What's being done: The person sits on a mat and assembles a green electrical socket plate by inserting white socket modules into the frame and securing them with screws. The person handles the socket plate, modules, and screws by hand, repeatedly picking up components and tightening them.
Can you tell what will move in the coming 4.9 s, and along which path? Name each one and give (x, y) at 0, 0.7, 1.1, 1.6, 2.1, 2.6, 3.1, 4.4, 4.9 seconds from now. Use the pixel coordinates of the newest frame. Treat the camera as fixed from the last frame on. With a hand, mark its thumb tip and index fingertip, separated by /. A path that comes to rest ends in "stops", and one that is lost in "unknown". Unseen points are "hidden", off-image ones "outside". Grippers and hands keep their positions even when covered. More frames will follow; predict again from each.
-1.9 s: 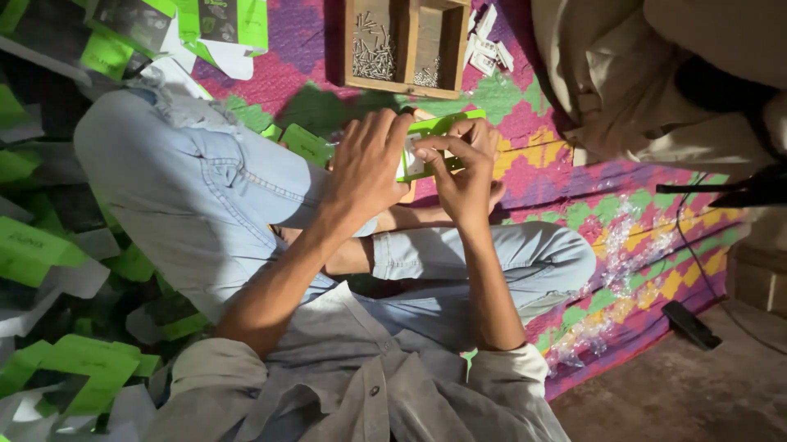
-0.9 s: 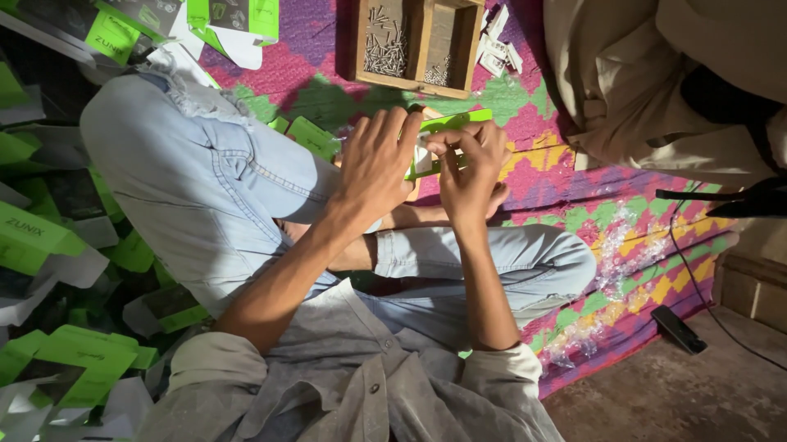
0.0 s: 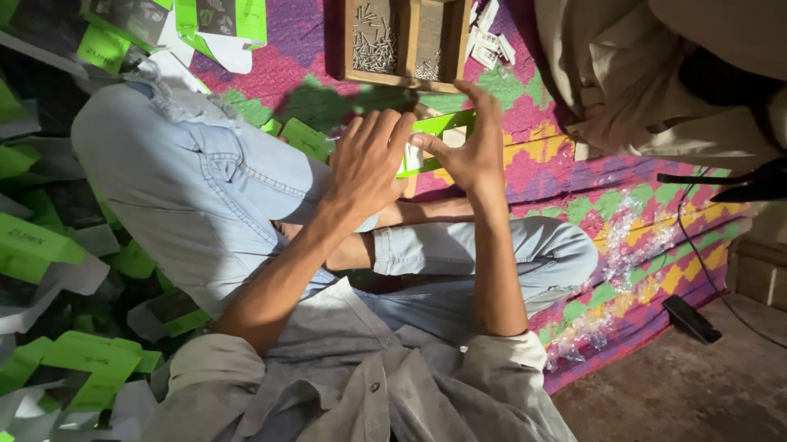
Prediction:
green socket plate: (424, 142) (425, 154) (458, 126) (380, 59) (381, 54) (399, 71) (422, 92) stops
small white switch module: (413, 153) (417, 159) (435, 133) (380, 82) (381, 72) (397, 89) (417, 110) stops
left hand: (393, 172)/(405, 116) (409, 180)/(419, 125) (441, 169)/(430, 114) (349, 92)/(378, 74) (347, 69)/(392, 57) (361, 81)/(409, 84) (385, 100)/(422, 107) (383, 102)/(416, 105) (383, 98)/(417, 103)
right hand: (411, 137)/(453, 88) (427, 144)/(445, 121) (553, 105)/(546, 96) (436, 74)/(433, 63) (431, 68)/(436, 57) (470, 87)/(473, 80) (444, 128)/(443, 112) (442, 120)/(454, 109) (439, 118)/(448, 107)

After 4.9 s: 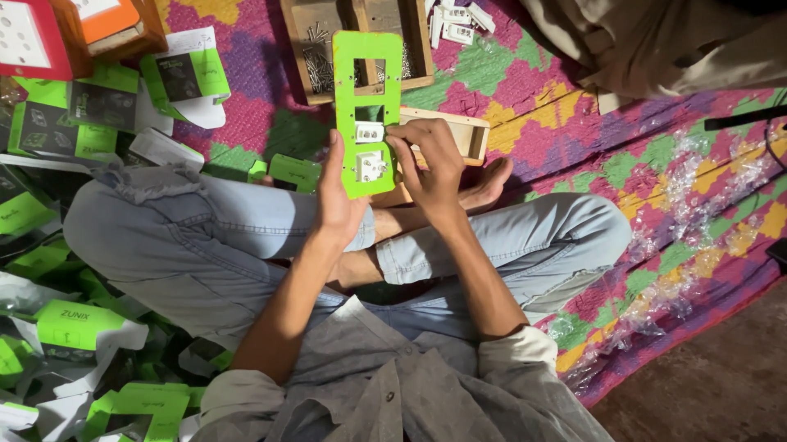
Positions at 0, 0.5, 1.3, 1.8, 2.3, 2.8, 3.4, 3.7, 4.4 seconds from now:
green socket plate: (368, 113) (370, 114) (364, 114) (368, 115) (365, 114) (371, 116) (356, 111) (353, 110) (348, 107)
small white switch module: (369, 131) (371, 132) (367, 132) (369, 134) (367, 133) (372, 135) (360, 130) (357, 128) (352, 127)
left hand: (331, 136)/(371, 128) (331, 136)/(365, 121) (326, 139)/(359, 123) (328, 141)/(362, 123) (326, 142)/(358, 124) (332, 144)/(362, 126) (315, 135)/(354, 119) (313, 136)/(352, 118) (309, 134)/(352, 116)
right hand: (392, 139)/(396, 127) (393, 139)/(399, 127) (391, 140)/(395, 128) (390, 143)/(400, 130) (390, 142)/(395, 130) (387, 143)/(398, 134) (376, 174)/(388, 127) (382, 165)/(391, 128) (378, 164)/(390, 135)

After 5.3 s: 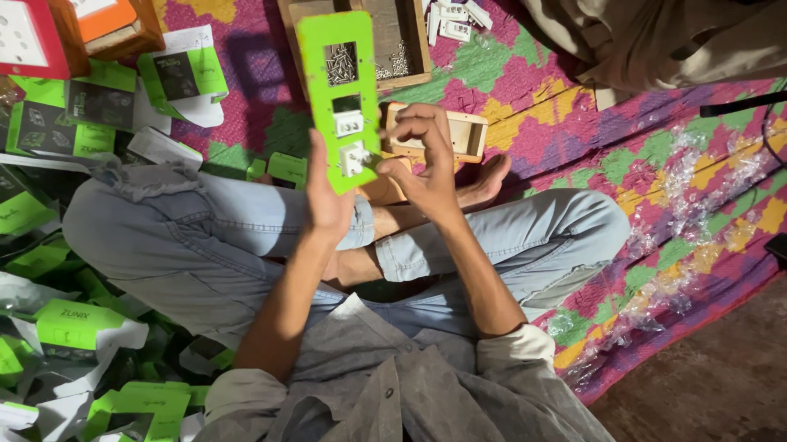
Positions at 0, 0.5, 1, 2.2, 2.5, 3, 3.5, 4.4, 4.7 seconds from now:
green socket plate: (343, 103) (360, 116) (261, 103) (302, 112) (305, 114) (314, 118) (321, 122) (324, 125) (325, 128)
small white switch module: (349, 123) (364, 141) (273, 125) (313, 138) (315, 141) (322, 145) (327, 148) stops
left hand: (312, 136)/(354, 114) (375, 147)/(355, 118) (291, 118)/(263, 103) (326, 140)/(300, 116) (329, 142)/(301, 118) (334, 146)/(314, 121) (340, 150)/(318, 128) (343, 152)/(321, 132) (344, 154)/(322, 133)
right hand: (373, 167)/(395, 130) (382, 161)/(387, 110) (346, 73)/(337, 50) (358, 140)/(354, 128) (348, 142)/(345, 129) (357, 145)/(355, 138) (360, 149)/(358, 138) stops

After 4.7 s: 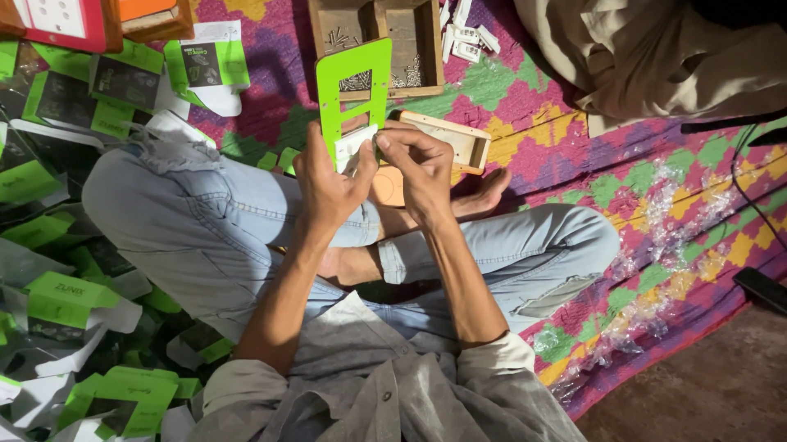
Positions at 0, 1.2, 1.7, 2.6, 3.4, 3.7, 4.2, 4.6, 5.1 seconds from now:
green socket plate: (354, 115) (355, 123) (356, 122) (409, 135) (316, 102) (314, 98) (322, 101) (330, 104) (355, 117)
small white switch module: (355, 140) (357, 150) (358, 149) (422, 144) (322, 101) (319, 94) (324, 97) (331, 100) (358, 113)
left hand: (369, 142)/(351, 120) (381, 141)/(348, 132) (382, 144)/(351, 133) (431, 212)/(427, 133) (301, 117)/(324, 89) (275, 101)/(327, 72) (277, 103)/(340, 83) (286, 106)/(350, 93) (319, 111)/(375, 108)
right hand: (384, 145)/(381, 134) (385, 150)/(383, 141) (385, 148)/(389, 144) (467, 142)/(458, 155) (426, 62)/(413, 53) (434, 63)/(427, 59) (430, 67)/(428, 67) (423, 57)/(427, 49) (428, 93)/(423, 84)

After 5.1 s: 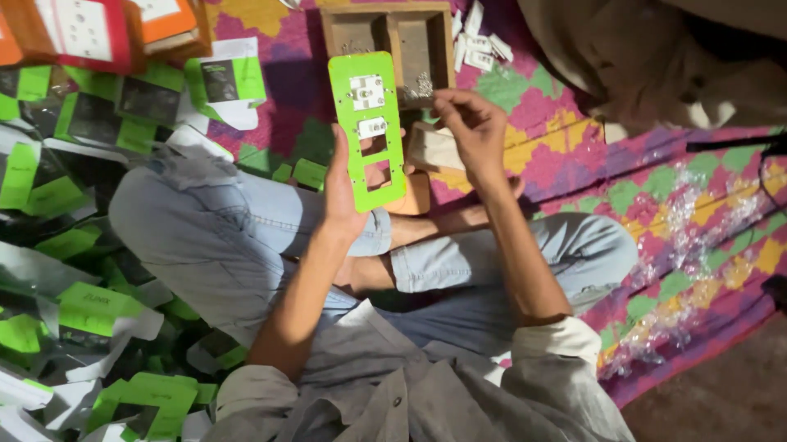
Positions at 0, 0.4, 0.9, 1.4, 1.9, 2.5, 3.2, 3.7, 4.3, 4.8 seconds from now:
green socket plate: (369, 131) (390, 143) (393, 146) (397, 148) (399, 151) (404, 153) (399, 152) (401, 153) (401, 153) (408, 156)
small white switch module: (371, 128) (392, 140) (395, 143) (399, 144) (402, 147) (407, 150) (402, 149) (403, 150) (404, 151) (409, 154)
left hand: (333, 127)/(389, 121) (359, 135)/(408, 143) (363, 142)/(399, 141) (367, 138)/(409, 137) (373, 147)/(401, 148) (375, 142)/(414, 147) (366, 144)/(409, 151) (368, 143)/(417, 148) (368, 140)/(420, 151) (374, 145)/(426, 159)
right hand: (442, 105)/(437, 95) (425, 152)/(420, 141) (419, 150)/(416, 140) (418, 149)/(419, 138) (424, 151)/(429, 141) (422, 155)/(430, 143) (425, 156)/(432, 145) (422, 155)/(430, 144) (421, 157)/(431, 147) (417, 165)/(436, 152)

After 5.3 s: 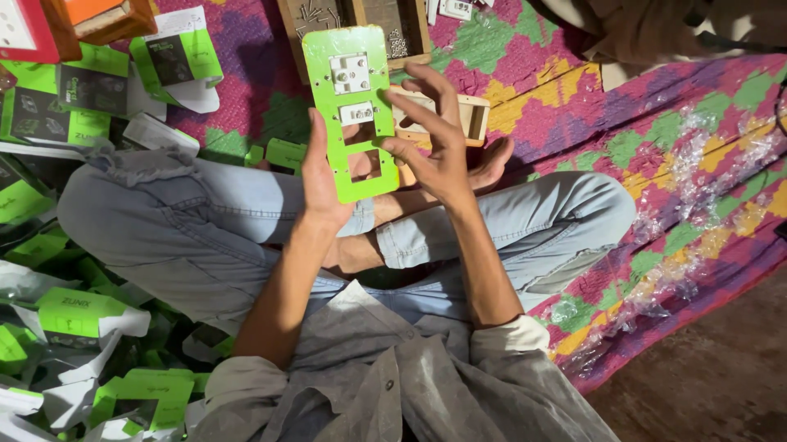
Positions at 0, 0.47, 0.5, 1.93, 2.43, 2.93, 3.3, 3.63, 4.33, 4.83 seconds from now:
green socket plate: (353, 115) (352, 116) (354, 116) (358, 118) (320, 98) (362, 79) (324, 81) (313, 78) (320, 78) (342, 88)
small white switch module: (357, 113) (355, 115) (356, 115) (361, 116) (328, 92) (349, 75) (315, 89) (309, 84) (318, 83) (340, 92)
left hand: (311, 118)/(365, 117) (309, 114)/(368, 104) (310, 112)/(369, 103) (314, 113)/(378, 105) (308, 110)/(341, 86) (337, 106)/(296, 90) (307, 101)/(291, 77) (309, 90)/(288, 87) (320, 89)/(296, 91) (338, 97)/(317, 94)
right hand: (382, 148)/(389, 104) (380, 149)/(394, 121) (380, 148)/(396, 122) (381, 155)/(397, 115) (343, 209)/(334, 149) (454, 74)/(434, 96) outside/(380, 38) outside outside outside

